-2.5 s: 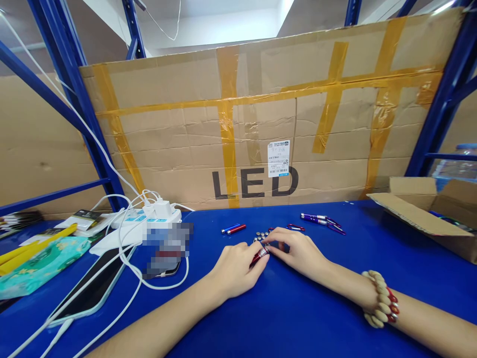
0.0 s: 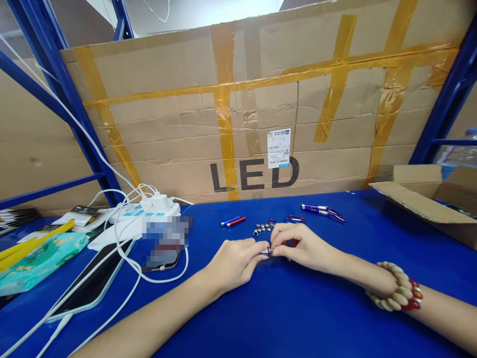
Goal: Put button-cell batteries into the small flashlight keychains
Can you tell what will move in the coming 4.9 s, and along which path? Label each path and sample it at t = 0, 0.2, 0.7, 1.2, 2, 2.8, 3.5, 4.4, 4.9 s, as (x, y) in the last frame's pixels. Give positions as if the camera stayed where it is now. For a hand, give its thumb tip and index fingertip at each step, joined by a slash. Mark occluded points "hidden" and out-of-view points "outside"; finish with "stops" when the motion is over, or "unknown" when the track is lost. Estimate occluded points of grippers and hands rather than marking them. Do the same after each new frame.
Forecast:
red flashlight body: (263, 253) (264, 252) (262, 241) (264, 248) (262, 242) (259, 236) (257, 245) (257, 240) (235, 226)
silver button-cell battery: (271, 252) (270, 251) (269, 240) (270, 247) (269, 241) (265, 236) (270, 245) (267, 236) hidden
left hand: (264, 254)/(267, 253) (264, 253)/(266, 254) (264, 244)/(271, 241) (266, 251)/(269, 250) (263, 244)/(271, 242) (261, 238)/(270, 236) (263, 248)/(268, 248) (263, 243)/(268, 236) (243, 219)/(245, 219)
right hand: (269, 250)/(274, 258) (270, 249)/(275, 263) (266, 239)/(271, 254) (266, 248)/(276, 262) (270, 240)/(275, 264) (264, 237)/(268, 236) (270, 245)/(272, 247) (265, 236)/(272, 246) (285, 222)/(290, 225)

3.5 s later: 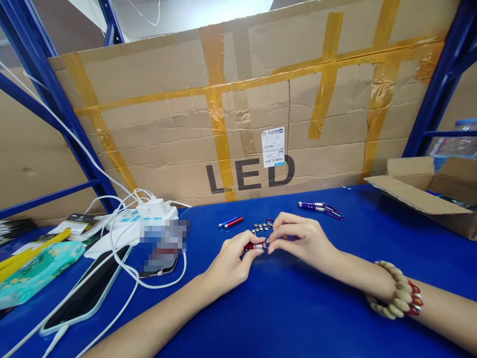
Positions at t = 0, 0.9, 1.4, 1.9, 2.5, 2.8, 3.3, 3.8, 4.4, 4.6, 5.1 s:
red flashlight body: (254, 246) (253, 241) (231, 227) (233, 232) (234, 231) (234, 231) (237, 230) stops
silver button-cell battery: hidden hidden hidden hidden (267, 231) (267, 235) (264, 243) stops
left hand: (260, 248)/(265, 248) (260, 243)/(265, 236) (239, 220)/(241, 219) (243, 223)/(245, 224) (245, 223)/(248, 225) (245, 222)/(248, 224) (250, 226)/(247, 224) (250, 227)/(248, 225) (249, 226)/(255, 224) stops
right hand: (266, 245)/(269, 247) (261, 236)/(269, 246) (282, 221)/(287, 223) (273, 226)/(263, 221) (272, 229)/(266, 232) (269, 235)/(268, 237) (265, 243)/(267, 244) (265, 242)/(263, 245) stops

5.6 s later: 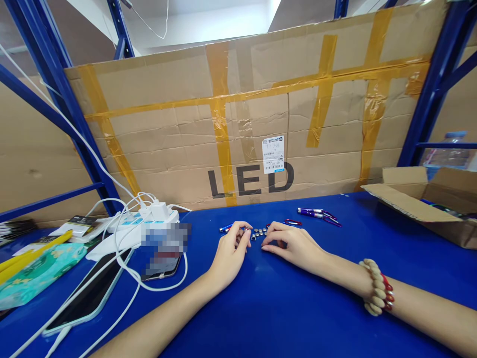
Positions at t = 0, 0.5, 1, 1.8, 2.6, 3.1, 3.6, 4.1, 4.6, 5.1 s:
red flashlight body: (239, 237) (239, 237) (240, 237) (243, 236) (256, 250) (258, 252) (254, 246) (253, 245) (237, 230) (237, 228)
silver button-cell battery: (262, 247) (262, 247) (262, 247) (264, 233) (267, 248) (265, 249) (263, 241) (264, 239) hidden hidden
left hand: (252, 231)/(254, 230) (251, 231)/(254, 230) (252, 231)/(255, 231) (253, 233)/(255, 233) (263, 250)/(269, 252) (262, 253)/(269, 254) (260, 247)/(266, 244) (263, 244)/(268, 246) (245, 226)/(244, 240) (243, 223)/(243, 239)
right hand: (264, 246)/(263, 248) (263, 247)/(263, 250) (264, 247)/(263, 249) (267, 232)/(266, 235) (265, 246)/(268, 248) (263, 251)/(266, 256) (261, 242)/(272, 254) (260, 236)/(269, 251) (277, 223)/(274, 219) (270, 238)/(272, 238)

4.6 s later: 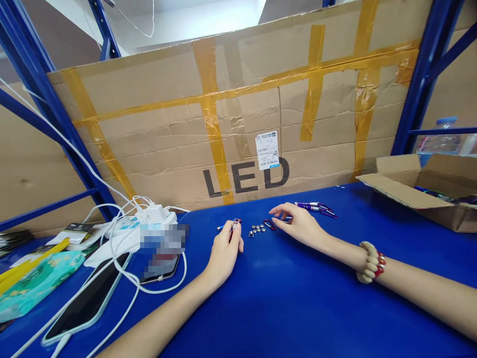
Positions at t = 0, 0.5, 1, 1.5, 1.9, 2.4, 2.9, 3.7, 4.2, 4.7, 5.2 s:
red flashlight body: (233, 228) (232, 226) (235, 233) (238, 237) (243, 242) (251, 240) (252, 236) (260, 212) (297, 208) stops
red flashlight body: (232, 225) (232, 225) (232, 225) (232, 225) (232, 225) (232, 225) (232, 225) (232, 225) (232, 225) (232, 225) (233, 235)
red end cap with keychain clip: (270, 225) (268, 230) (256, 235) (252, 243) (256, 246) (257, 228) (255, 229) (271, 208) hidden hidden hidden
left hand: (241, 224)/(241, 238) (239, 221)/(240, 237) (251, 229)/(243, 237) (253, 235)/(246, 239) (257, 240)/(248, 245) (258, 241)/(253, 252) (254, 237)/(256, 252) (246, 237)/(242, 226) (238, 238)/(239, 227) (231, 232)/(237, 223) (230, 234)/(238, 225)
right hand: (274, 219)/(270, 215) (267, 234)/(269, 234) (261, 234)/(258, 237) (259, 252)/(246, 247) (259, 249)/(255, 252) (266, 231)/(254, 226) (264, 236)/(251, 226) (273, 208)/(265, 208) (307, 207)/(308, 210) (320, 207)/(313, 211) (270, 227)/(263, 225)

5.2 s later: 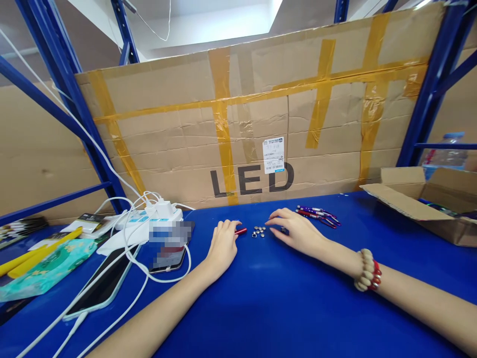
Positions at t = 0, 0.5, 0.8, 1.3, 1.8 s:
red flashlight body: (239, 233) (242, 226) (249, 236) (254, 242) (254, 244)
left hand: (234, 232)/(242, 224) (241, 229)/(248, 224) (253, 239)/(256, 235) (260, 248)/(262, 246) (260, 249)/(261, 248)
right hand: (274, 228)/(267, 226) (266, 237)/(259, 236) (268, 237)/(262, 239) (268, 240)/(262, 239) (267, 241)/(261, 237)

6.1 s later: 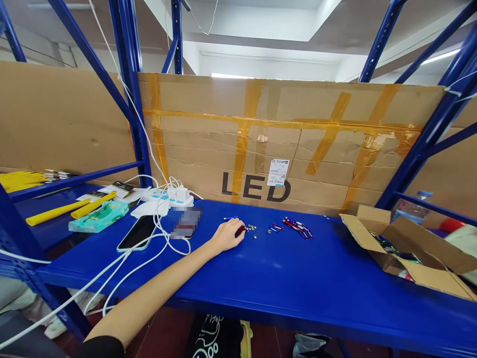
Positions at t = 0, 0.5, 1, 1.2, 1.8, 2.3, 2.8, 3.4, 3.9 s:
red flashlight body: (240, 231) (241, 232) (234, 219) (238, 219) (244, 228) (240, 232) stops
left hand: (243, 231)/(245, 230) (244, 231)/(245, 231) (237, 219)/(237, 219) (240, 220)/(240, 221) (249, 230)/(248, 231) (247, 233)/(242, 236) (246, 235)/(240, 238) stops

